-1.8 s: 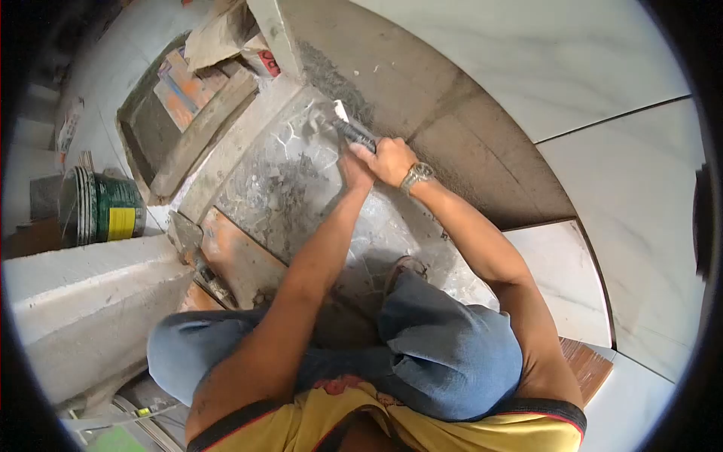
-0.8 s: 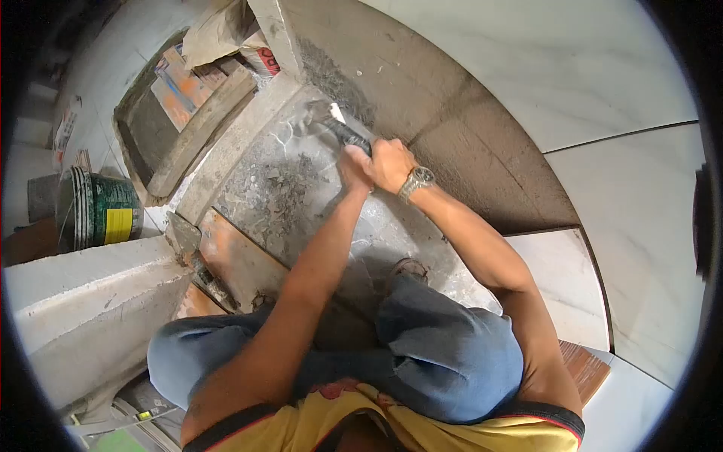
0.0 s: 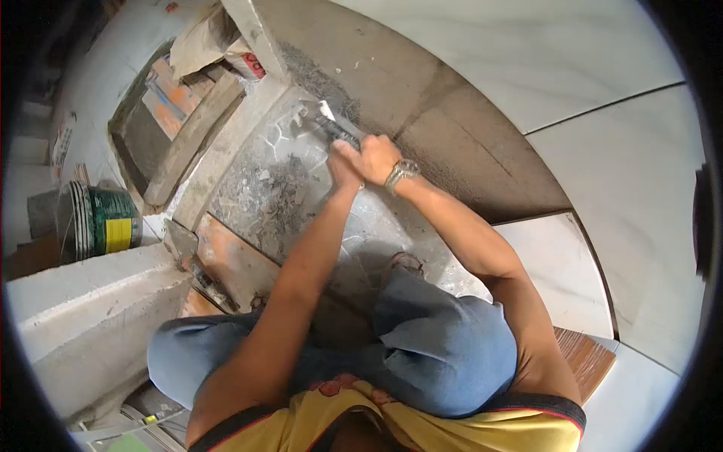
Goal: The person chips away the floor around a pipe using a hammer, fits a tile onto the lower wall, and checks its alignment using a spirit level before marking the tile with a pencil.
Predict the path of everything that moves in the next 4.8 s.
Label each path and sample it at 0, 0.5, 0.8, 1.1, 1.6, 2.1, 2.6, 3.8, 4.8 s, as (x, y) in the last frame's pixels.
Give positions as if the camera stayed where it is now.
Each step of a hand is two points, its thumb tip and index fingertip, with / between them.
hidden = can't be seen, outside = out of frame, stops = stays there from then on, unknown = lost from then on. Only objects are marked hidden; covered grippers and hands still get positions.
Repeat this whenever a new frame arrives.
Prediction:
claw hammer with black wrapped handle: (339, 133) (326, 148) (289, 218) (276, 263) (285, 213) (290, 106) (278, 105) (280, 104) (218, 86)
white tube-handled chisel: (329, 114) (318, 124) (324, 129) (325, 140) (311, 127) (312, 118) (309, 118) (328, 113) (305, 114)
left hand: (353, 144)/(355, 143) (342, 141)/(338, 146) (338, 138)/(342, 149) (334, 147)/(336, 153) (323, 135)/(319, 141) (321, 125)/(324, 133) (317, 130)/(320, 139) (346, 146)/(336, 141) (313, 129)/(313, 134)
right hand: (337, 146)/(365, 155) (330, 172)/(349, 173) (306, 246)/(318, 233) (312, 271)/(313, 247) (310, 224)/(320, 204) (298, 128)/(330, 120) (281, 111)/(306, 92) (282, 115)/(313, 89) (219, 100)/(260, 75)

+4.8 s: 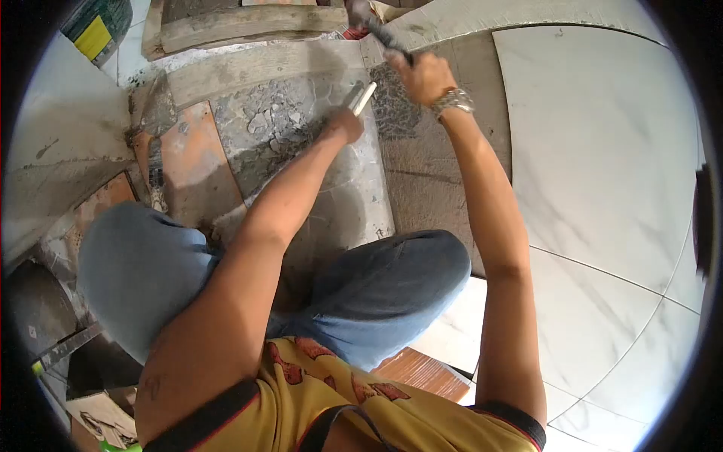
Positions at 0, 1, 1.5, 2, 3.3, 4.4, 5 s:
claw hammer with black wrapped handle: (389, 41) (389, 55) (394, 85) (414, 88) (396, 55) (376, 39) (382, 63)
right hand: (388, 56)/(413, 71) (384, 77)/(405, 86) (392, 93)/(414, 97) (416, 109)/(429, 127) (388, 74)/(402, 92) (375, 54)/(398, 69) (380, 78)/(398, 89)

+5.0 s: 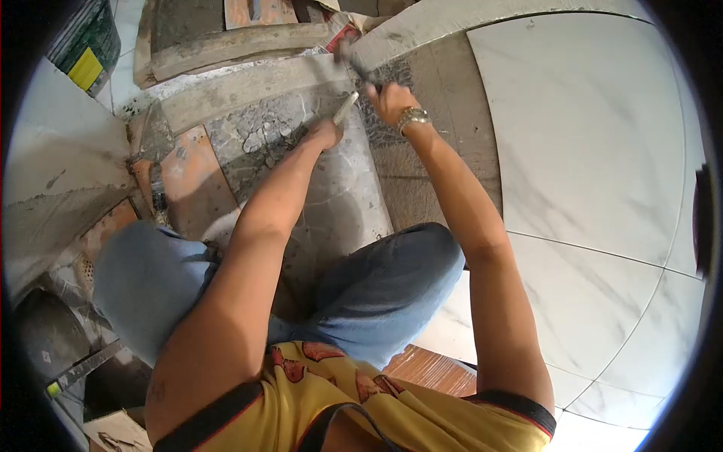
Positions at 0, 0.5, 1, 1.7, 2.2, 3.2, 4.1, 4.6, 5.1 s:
claw hammer with black wrapped handle: (365, 73) (366, 83) (367, 64) (407, 228) (378, 271) (357, 255) (348, 186) (369, 162) (358, 164)
white tube-handled chisel: (345, 110) (346, 112) (347, 112) (342, 110) (369, 126) (356, 118) (349, 104) stops
left hand: (340, 126)/(330, 128) (341, 128)/(333, 129) (340, 131)/(333, 131) (338, 122)/(322, 119) (353, 121)/(352, 112) (345, 113)/(343, 104) (337, 85)/(335, 78) stops
right hand: (364, 88)/(382, 97) (365, 88)/(387, 88) (366, 86)/(388, 91) (433, 223)/(430, 223) (395, 254)/(390, 249) (373, 270)/(376, 266) (362, 201)/(367, 195) (370, 185)/(374, 184) (364, 186)/(368, 184)

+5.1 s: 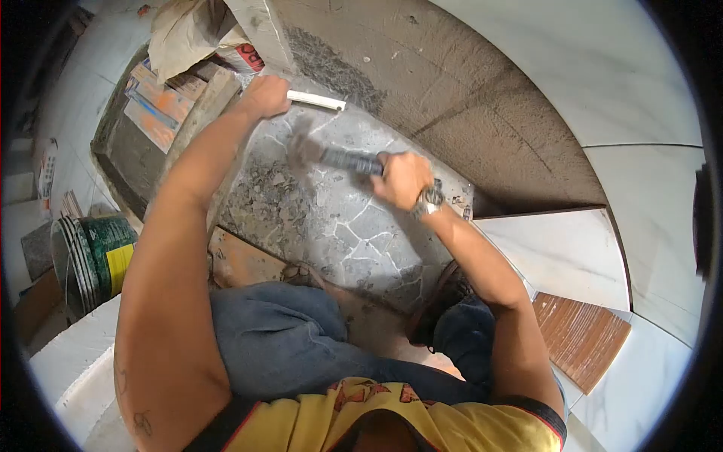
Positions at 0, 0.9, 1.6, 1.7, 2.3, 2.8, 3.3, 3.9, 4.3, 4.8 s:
claw hammer with black wrapped handle: (352, 162) (380, 184) (374, 160) (378, 189) (377, 152) (369, 195) (375, 146) (368, 149) (341, 175) (361, 186)
white tube-handled chisel: (312, 99) (321, 104) (321, 105) (321, 105) (321, 103) (319, 103) (316, 100) (320, 98) (308, 107) (345, 126)
left hand: (282, 102)/(277, 97) (289, 106)/(282, 101) (289, 108)/(282, 103) (289, 106)/(283, 102) (288, 107)/(283, 102) (287, 107)/(283, 102) (289, 109)/(281, 104) (289, 105)/(281, 99) (275, 115)/(270, 109) (330, 129)/(320, 115)
right hand: (375, 180)/(383, 171) (399, 189)/(406, 184) (393, 177)/(399, 167) (387, 186)/(389, 172) (395, 165)/(401, 155) (381, 189)/(384, 176) (388, 164)/(393, 161) (382, 162)/(388, 160) (341, 201)/(347, 202) (320, 189)/(322, 206)

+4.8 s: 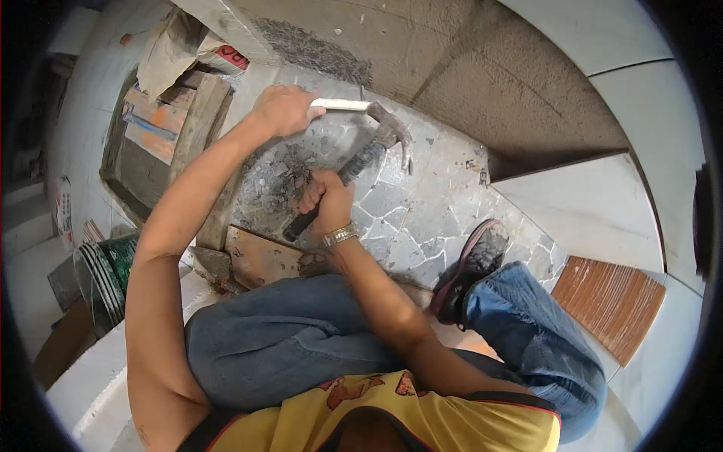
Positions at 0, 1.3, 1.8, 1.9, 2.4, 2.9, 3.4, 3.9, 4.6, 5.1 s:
claw hammer with black wrapped handle: (360, 162) (350, 142) (390, 174) (355, 135) (364, 144) (378, 170) (342, 171) (399, 189) (382, 129) (367, 139)
white tube-handled chisel: (337, 104) (337, 97) (341, 95) (342, 95) (341, 96) (341, 96) (307, 102) (317, 90) stops
left hand: (320, 109)/(310, 98) (323, 107)/(309, 101) (327, 106)/(311, 103) (328, 107)/(310, 104) (329, 106)/(310, 104) (328, 106)/(311, 103) (291, 115)/(282, 108) (292, 95)/(285, 90) (285, 97)/(280, 93) (284, 96)/(279, 93)
right hand: (317, 171)/(322, 188) (326, 136)/(322, 149) (349, 145)/(345, 163) (321, 136)/(324, 149) (334, 140)/(336, 156) (337, 144)/(334, 158) (345, 206)/(365, 216) (429, 209)/(452, 193) (399, 154)/(403, 141) (389, 154)/(394, 146)

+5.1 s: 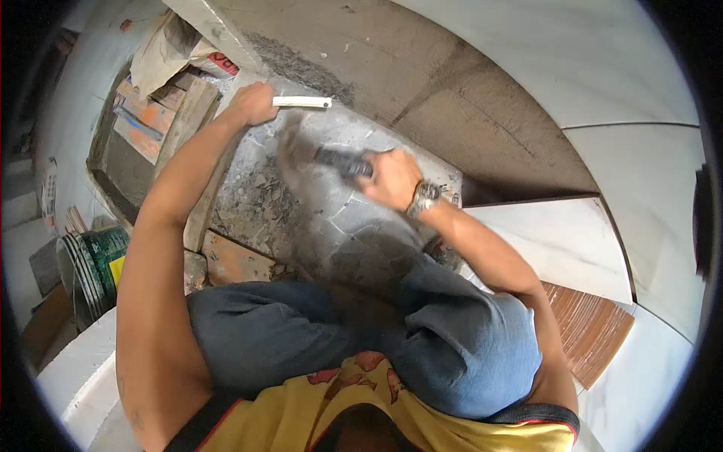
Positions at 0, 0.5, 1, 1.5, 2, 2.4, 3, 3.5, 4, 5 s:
claw hammer with black wrapped handle: (342, 162) (344, 190) (356, 136) (363, 225) (352, 246) (364, 238) (362, 217) (392, 190) (308, 174) (332, 171)
white tube-handled chisel: (298, 102) (298, 104) (291, 105) (299, 108) (262, 118) (259, 122) (290, 119) (315, 120) (303, 124) (315, 117)
left hand: (269, 108)/(264, 104) (269, 109)/(265, 106) (271, 116)/(265, 114) (265, 116)/(264, 112) (239, 131)/(241, 121) (246, 139)/(239, 132) (275, 130)/(272, 122) (298, 134)/(289, 131) stops
right hand: (362, 178)/(368, 170) (363, 183)/(367, 172) (375, 164)/(382, 161) (380, 243)/(380, 235) (368, 264)/(373, 256) (372, 259)/(381, 256) (374, 238)/(381, 231) (381, 231)/(385, 226) (266, 202)/(275, 217) (300, 159)/(300, 174)

